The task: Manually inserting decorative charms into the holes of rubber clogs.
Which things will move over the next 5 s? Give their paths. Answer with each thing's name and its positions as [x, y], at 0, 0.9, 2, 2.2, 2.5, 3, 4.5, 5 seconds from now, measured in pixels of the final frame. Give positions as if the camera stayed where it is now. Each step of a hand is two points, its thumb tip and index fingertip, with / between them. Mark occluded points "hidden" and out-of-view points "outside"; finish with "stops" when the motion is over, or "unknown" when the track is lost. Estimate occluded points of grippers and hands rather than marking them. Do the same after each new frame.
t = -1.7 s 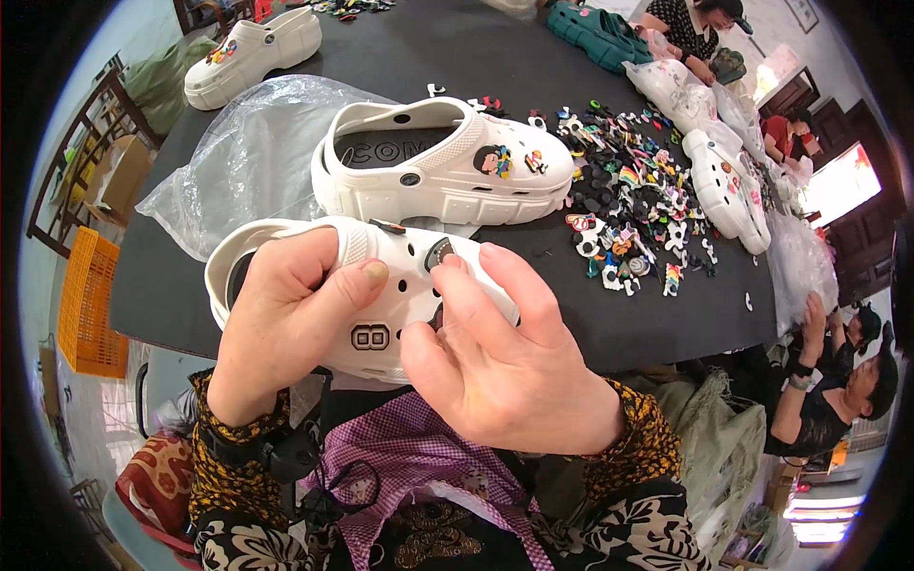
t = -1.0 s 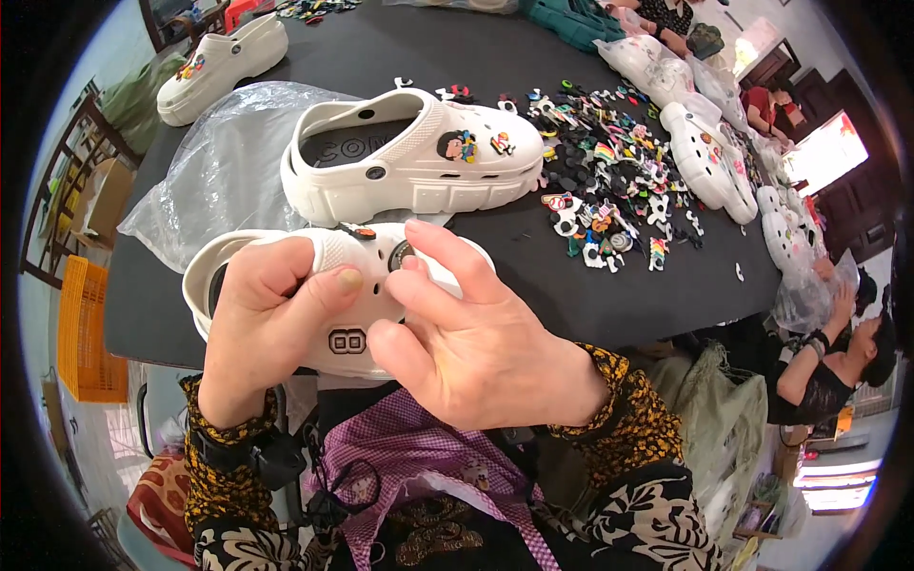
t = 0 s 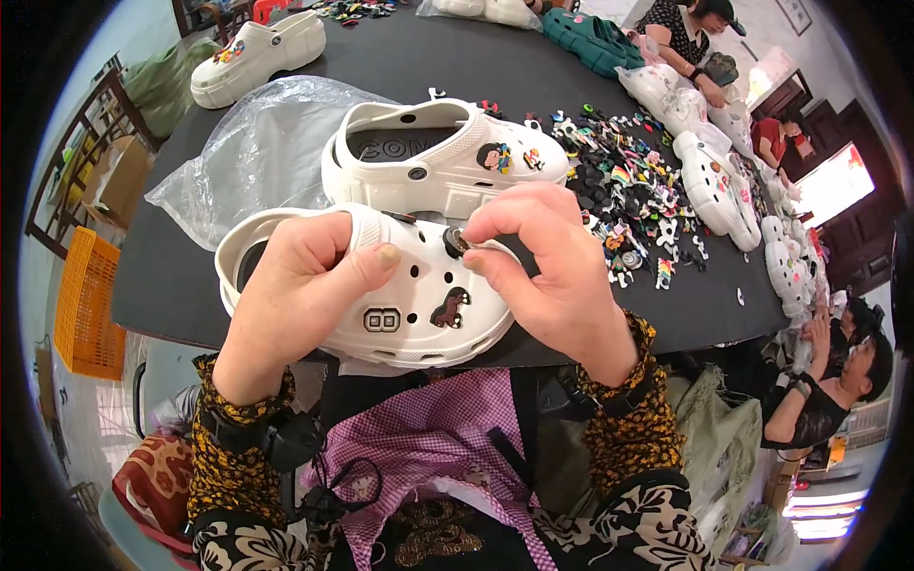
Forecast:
round dark charm: [456, 241] [441, 241] [435, 263] [435, 262] [446, 244] [452, 236] stops
left hand: [390, 251]/[406, 254] [393, 253]/[405, 258] [399, 270]/[402, 278] [406, 268]/[408, 278] [391, 247]/[401, 259] [396, 241]/[405, 256] [373, 161]/[352, 146] [452, 171]/[442, 147]
right hand: [484, 252]/[481, 232] [469, 299]/[452, 265] [465, 310]/[452, 288] [460, 310]/[471, 311] [506, 284]/[469, 254] [507, 259]/[501, 256] [591, 190]/[578, 173] [598, 198]/[589, 182]

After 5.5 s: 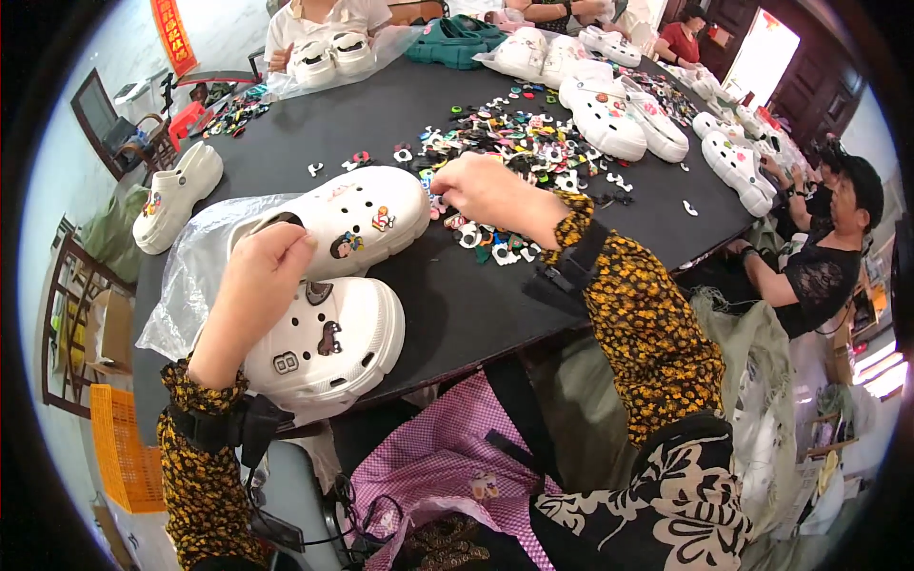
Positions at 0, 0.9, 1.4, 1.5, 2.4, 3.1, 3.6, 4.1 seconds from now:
small colourful charm: hidden hidden [400, 170] [374, 185] [378, 189] [371, 193] [369, 196] [368, 201]
left hand: [307, 241]/[304, 244] [316, 242]/[311, 252] [319, 252]/[309, 264] [320, 253]/[310, 263] [323, 260]/[313, 264] stops
right hand: [448, 192]/[439, 190] [455, 191]/[450, 189] [404, 164]/[395, 158] [384, 174]/[374, 176] [381, 191]/[381, 183] [379, 190]/[382, 188] [378, 192]/[378, 190] [390, 192]/[373, 190]

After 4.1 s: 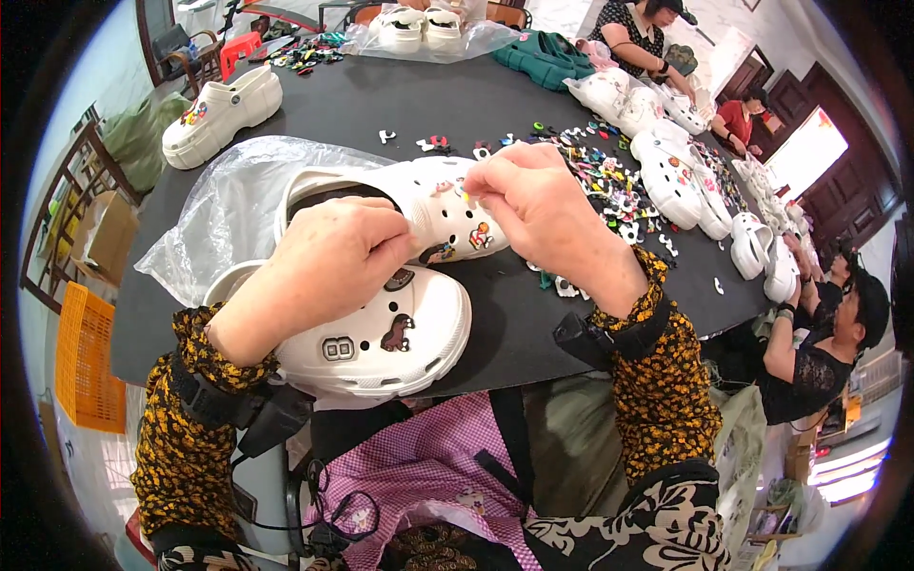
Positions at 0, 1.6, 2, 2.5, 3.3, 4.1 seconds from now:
small colourful charm: [466, 194] [462, 186] [460, 186] [455, 178] [461, 174] [460, 183]
left hand: [403, 247]/[383, 246] [407, 222]/[388, 231] [409, 222]/[386, 230] stops
right hand: [492, 193]/[476, 184] [478, 185]/[468, 168] [471, 186]/[459, 166] [468, 171]/[456, 152] [478, 166]/[465, 155] [476, 190]/[462, 167]

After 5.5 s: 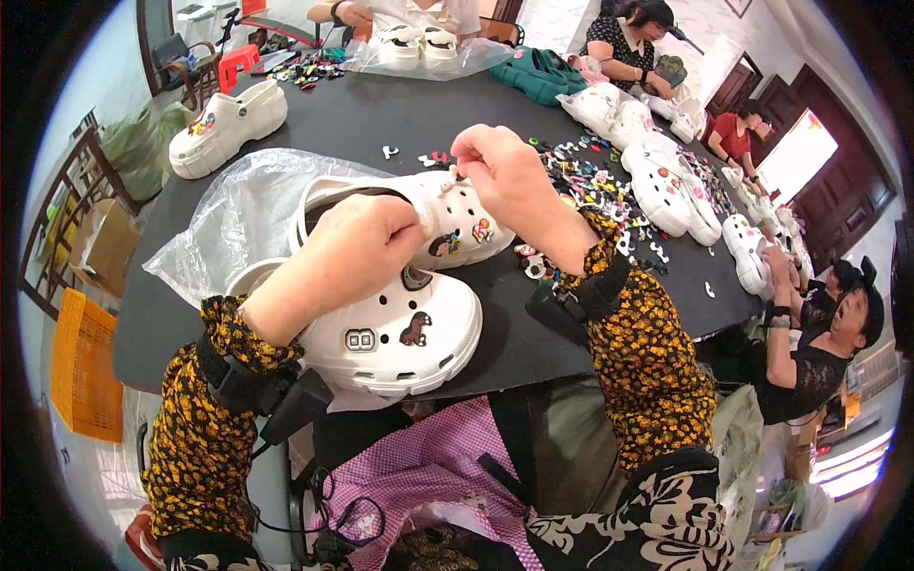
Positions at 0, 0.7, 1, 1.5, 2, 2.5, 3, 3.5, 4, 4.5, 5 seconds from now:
white clog with cartoon girl charm: [417, 221] [417, 220] [413, 220] [414, 219] [413, 219] [414, 219] [413, 220] [419, 218] [406, 221] [391, 223] [385, 244]
small colourful charm: [456, 171] [456, 182] [446, 179] [467, 183] [457, 193] [457, 199] [447, 200] [443, 196] hidden hidden hidden
left hand: [418, 230]/[396, 236] [417, 231]/[395, 236] [414, 230]/[396, 233] [416, 228]/[395, 232] [416, 226]/[395, 231] [416, 235]/[395, 235] [419, 244]/[395, 243] [413, 231]/[395, 232] [345, 173]/[357, 161] [231, 308]/[238, 284] [202, 253]/[191, 218]
right hand: [464, 165]/[460, 156] [470, 172]/[462, 165] [459, 165]/[451, 162] [481, 173]/[476, 165] [468, 191]/[464, 183] [485, 219]/[476, 214] [485, 214]/[470, 204] [474, 211]/[461, 204] [460, 187]/[435, 175] [416, 201]/[391, 195] [371, 323]/[366, 286]

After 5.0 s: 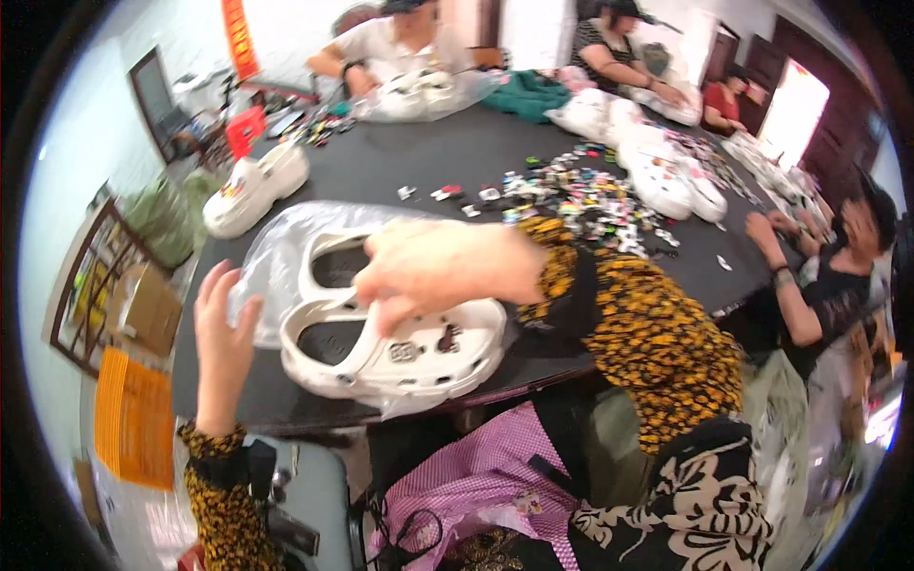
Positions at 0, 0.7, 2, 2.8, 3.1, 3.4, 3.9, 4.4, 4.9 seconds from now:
white clog with horse and number 8 charms: [393, 347] [466, 310] [481, 281] stops
white clog with cartoon girl charm: [393, 271] [484, 240] [501, 219] stops
clear plastic bag: [286, 264] [315, 295] [284, 385] [326, 378] [384, 451] [421, 446] [422, 433] [403, 391] [481, 371]
left hand: [246, 301]/[234, 273] [255, 310]/[247, 308] [146, 410]/[119, 367] [369, 445]/[355, 416] [385, 495]/[379, 439] [401, 473]/[398, 438] [441, 461]/[403, 418] [377, 403]/[371, 373] [478, 441]/[436, 346]
right hand: [389, 335]/[384, 308] [476, 294]/[472, 270] [410, 380]/[389, 358] [394, 468]/[364, 425] [431, 482]/[385, 439] [451, 444]/[435, 427] [436, 455]/[433, 421] [469, 440]/[469, 359] [506, 380]/[498, 335]

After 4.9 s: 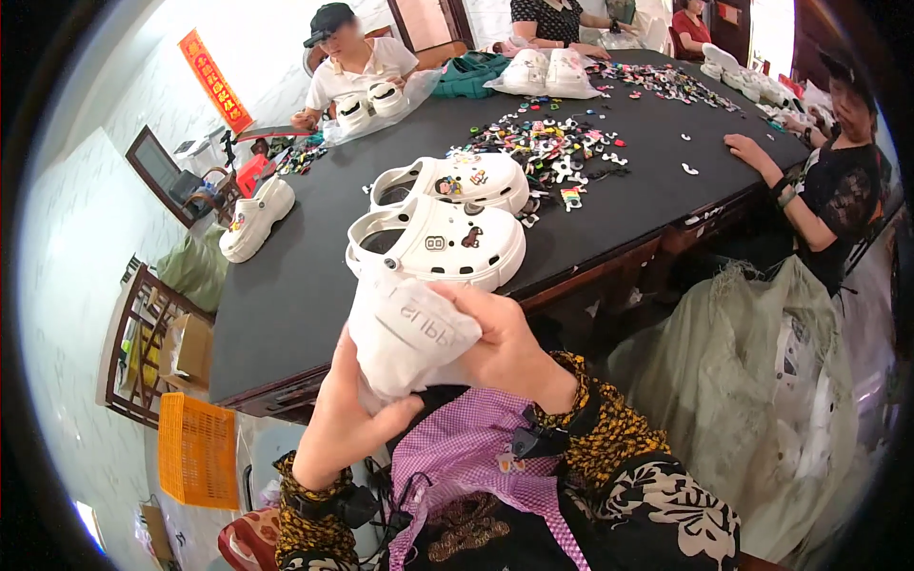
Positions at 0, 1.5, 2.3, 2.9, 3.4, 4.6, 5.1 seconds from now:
white clog with horse and number 8 charms: [436, 246] [433, 256] [437, 256] [443, 251] [446, 252] [567, 142] [628, 115]
white clog with cartoon girl charm: [450, 183] [450, 183] [450, 183] [450, 183] [429, 179] [575, 76] [621, 81]
clear plastic bag: [407, 328] [400, 219] hidden hidden [407, 211] hidden hidden
left hand: [417, 402]/[366, 311] [383, 227]/[381, 222] [418, 214]/[419, 218] [406, 215]/[402, 205] [398, 218]/[390, 198] [304, 313]/[306, 308] [301, 318]/[303, 311]
right hand: [433, 335]/[415, 289] [467, 274]/[461, 239] [470, 274]/[459, 243] [481, 276]/[469, 243] [443, 214]/[421, 186] [583, 121]/[577, 92] [695, 156]/[693, 143]

